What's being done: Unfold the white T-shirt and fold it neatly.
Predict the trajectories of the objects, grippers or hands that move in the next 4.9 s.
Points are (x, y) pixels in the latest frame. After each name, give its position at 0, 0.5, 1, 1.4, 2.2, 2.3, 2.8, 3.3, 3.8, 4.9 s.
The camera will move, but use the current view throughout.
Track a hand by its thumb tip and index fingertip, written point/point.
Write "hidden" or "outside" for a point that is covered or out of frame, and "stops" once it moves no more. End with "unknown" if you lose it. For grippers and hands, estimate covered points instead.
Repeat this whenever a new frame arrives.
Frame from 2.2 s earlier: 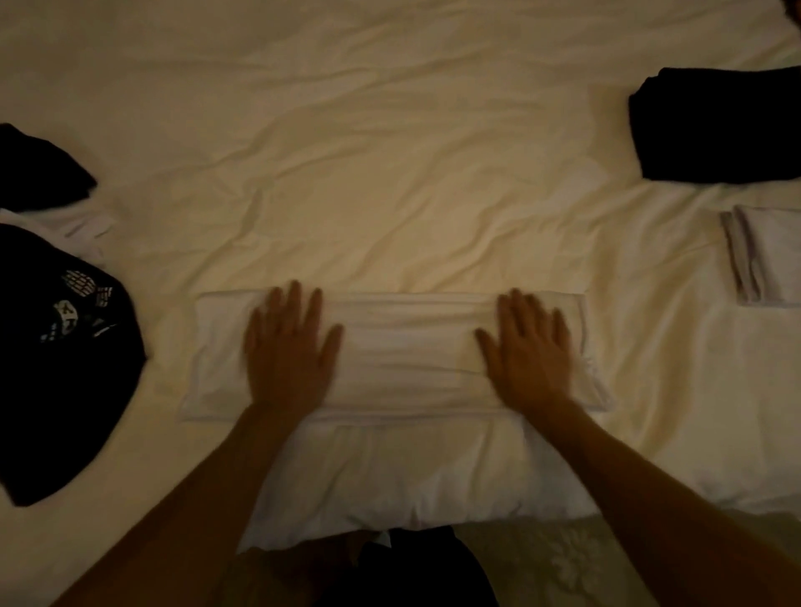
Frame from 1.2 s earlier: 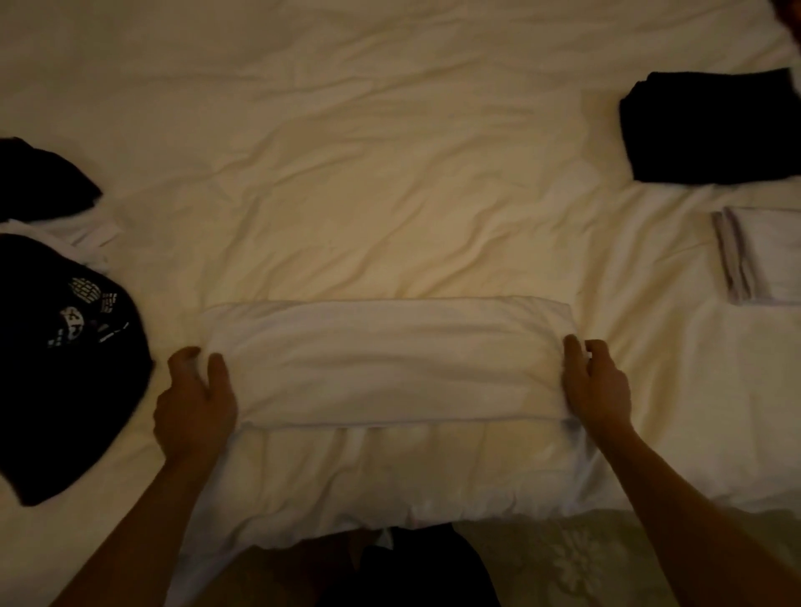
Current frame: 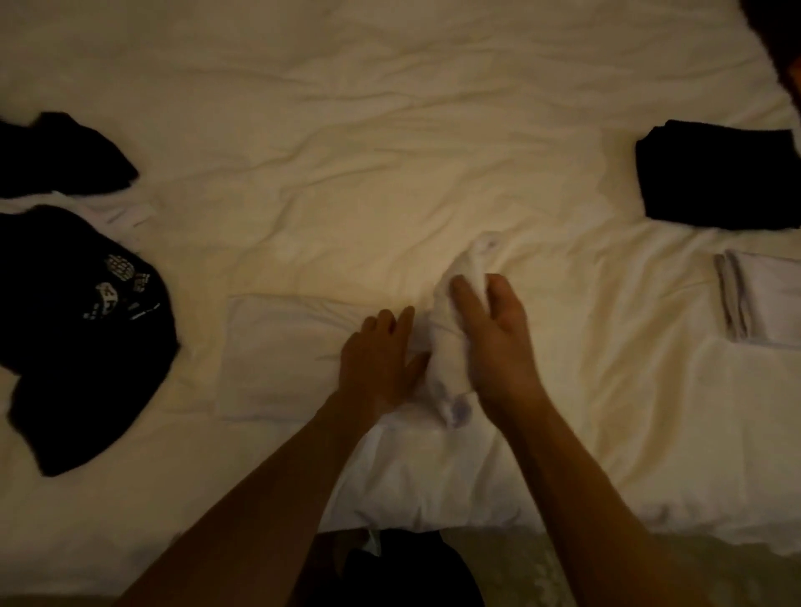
white T-shirt: (432, 350) (348, 349) (328, 361) (318, 361) (435, 350) (488, 348) (728, 322) (784, 311) (732, 314) (722, 319)
left hand: (420, 354)/(408, 311) (244, 310)/(259, 333) (228, 348)/(214, 317) (261, 333)/(251, 303) (394, 324)/(368, 308) (465, 322)/(432, 301) outside outside (800, 264)/(775, 254) (792, 285)/(748, 267)
right hand: (455, 280)/(451, 289) (233, 356)/(248, 339) (375, 359)/(399, 331) (360, 355)/(383, 325) (553, 336)/(558, 329) (651, 347)/(650, 337) outside outside outside outside

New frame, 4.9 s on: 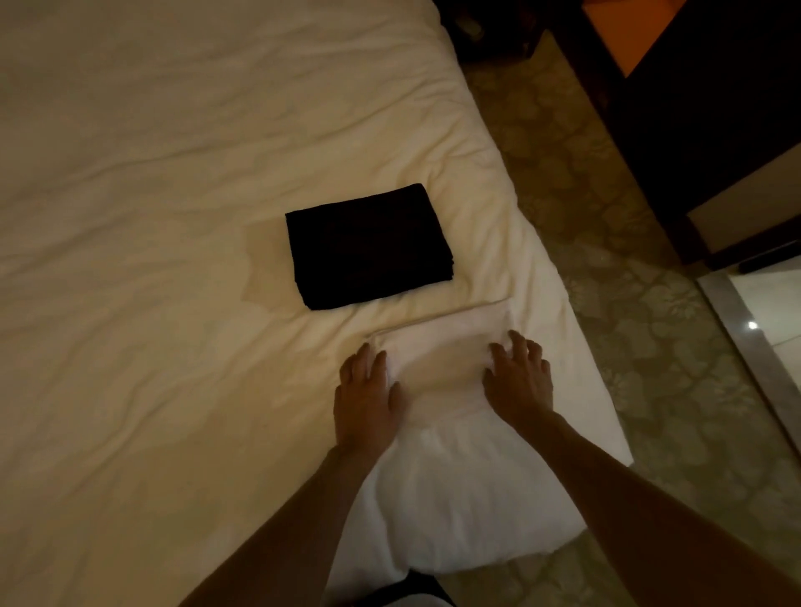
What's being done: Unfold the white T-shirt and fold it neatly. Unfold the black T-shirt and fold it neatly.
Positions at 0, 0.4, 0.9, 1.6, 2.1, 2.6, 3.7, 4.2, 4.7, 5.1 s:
white T-shirt: (444, 367) (456, 337) stops
left hand: (398, 384)/(382, 358) (276, 409)/(270, 387) outside outside outside outside unknown
right hand: (486, 367)/(494, 343) (309, 391)/(321, 373) outside outside outside outside unknown

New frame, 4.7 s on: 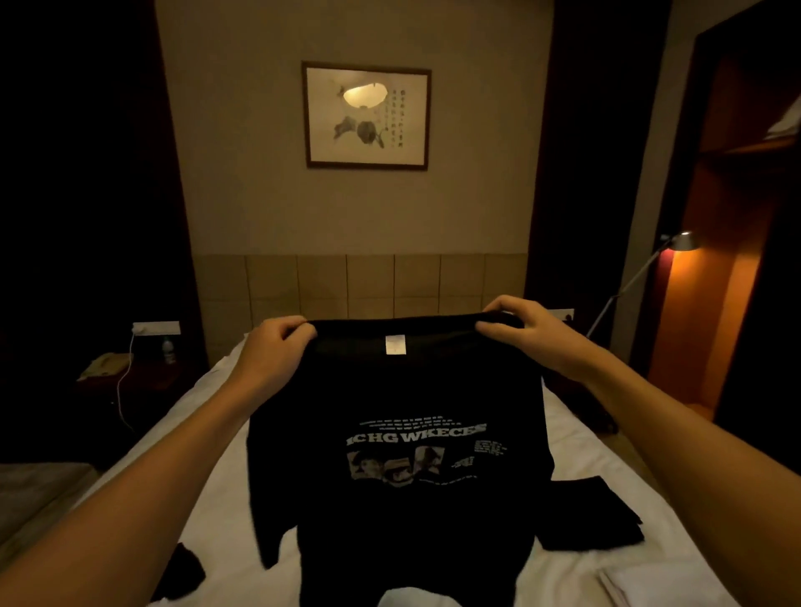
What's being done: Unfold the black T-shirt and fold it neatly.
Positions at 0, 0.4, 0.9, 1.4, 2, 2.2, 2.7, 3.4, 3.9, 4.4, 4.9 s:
black T-shirt with white lettering and photo print: (403, 476) (375, 542) outside outside outside outside outside outside outside outside outside
left hand: (314, 326)/(315, 348) (282, 378)/(283, 361) (289, 512)/(286, 529) (335, 518)/(313, 549) (351, 505)/(336, 525) (356, 519)/(349, 536) (301, 577)/(299, 586) (265, 582)/(263, 589) (223, 589)/(207, 591) (334, 569)/(325, 575) outside
right hand: (476, 323)/(476, 325) (495, 311)/(512, 329) (468, 494)/(495, 503) (448, 521)/(463, 531) (432, 508)/(440, 513) (432, 520)/(441, 517) (327, 588)/(334, 599) outside outside (382, 587)/(378, 596) (494, 601)/outside

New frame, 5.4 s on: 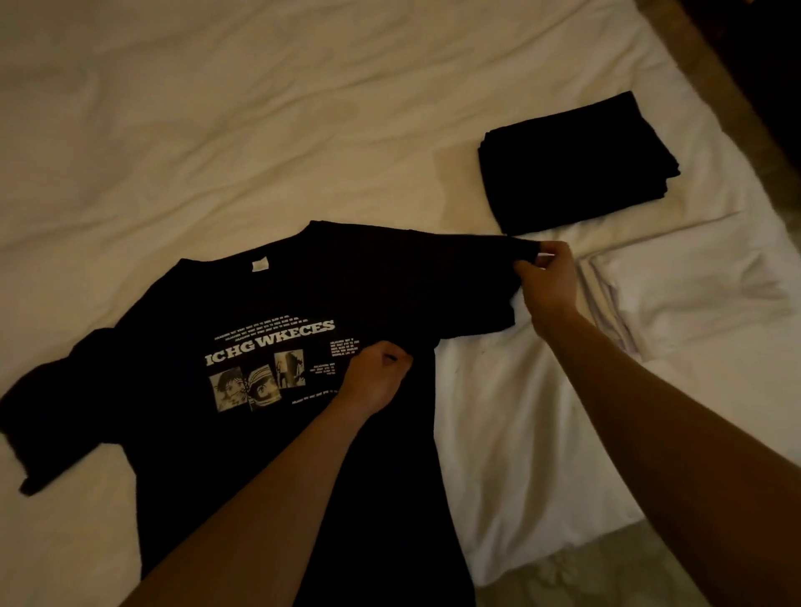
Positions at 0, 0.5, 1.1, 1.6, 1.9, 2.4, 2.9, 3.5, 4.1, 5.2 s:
black T-shirt with white lettering and photo print: (282, 419) (282, 439) (284, 463) (280, 527) (279, 600) outside outside outside (304, 522) (322, 437)
left hand: (411, 354)/(410, 357) (349, 420)/(357, 420) outside outside outside outside outside outside outside (94, 558)/(94, 570)
right hand: (517, 265)/(531, 253) (461, 371)/(493, 372) (432, 570)/(441, 553) outside/(448, 591) outside outside outside outside outside (194, 511)/(199, 510)

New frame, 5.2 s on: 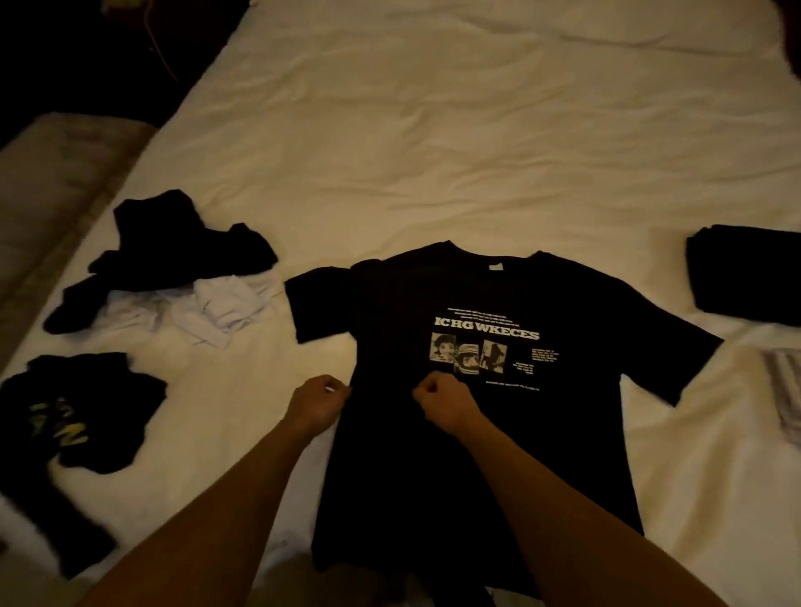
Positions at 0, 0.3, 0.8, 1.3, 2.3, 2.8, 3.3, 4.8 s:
black T-shirt with white lettering and photo print: (482, 407) (482, 407) (481, 391) (469, 383) (487, 376) (523, 372) (550, 365) (483, 381)
left hand: (344, 391)/(344, 398) (321, 334)/(312, 335) (307, 278)/(294, 272) (288, 274)/(286, 274) (497, 323)/(492, 301) (616, 334)/(612, 331) (681, 343)/(684, 327) (476, 331)/(465, 296)
right hand: (416, 392)/(416, 395) (371, 359)/(374, 363) (307, 333)/(307, 350) (295, 340)/(293, 343) (475, 371)/(458, 378) (653, 383)/(645, 393) (649, 397)/(644, 397) (529, 351)/(537, 339)

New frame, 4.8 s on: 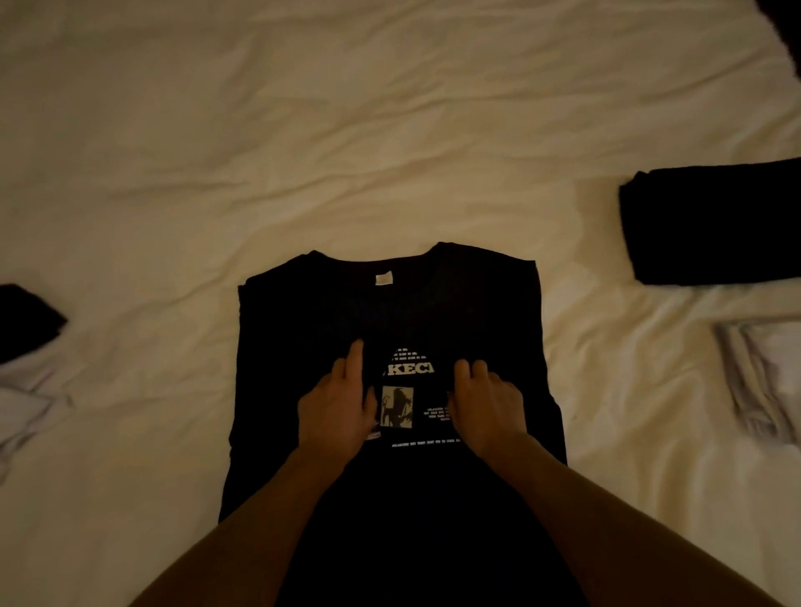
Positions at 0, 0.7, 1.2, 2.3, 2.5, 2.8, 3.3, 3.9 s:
black T-shirt with white lettering and photo print: (394, 444) (389, 434) (394, 408) (394, 368) (395, 367) (394, 372) (392, 370) (397, 462)
left hand: (374, 378)/(352, 330) (302, 297)/(281, 266) (311, 258)/(314, 259) (360, 283)/(335, 259) (295, 233)/(261, 210) (289, 236)/(290, 229) (274, 238)/(282, 229) (290, 421)/(311, 394)
right hand: (448, 389)/(457, 368) (465, 308)/(478, 297) (473, 258)/(480, 256) (420, 289)/(431, 288) (471, 224)/(501, 195) (480, 224)/(485, 221) (497, 224)/(506, 226) (531, 397)/(528, 386)

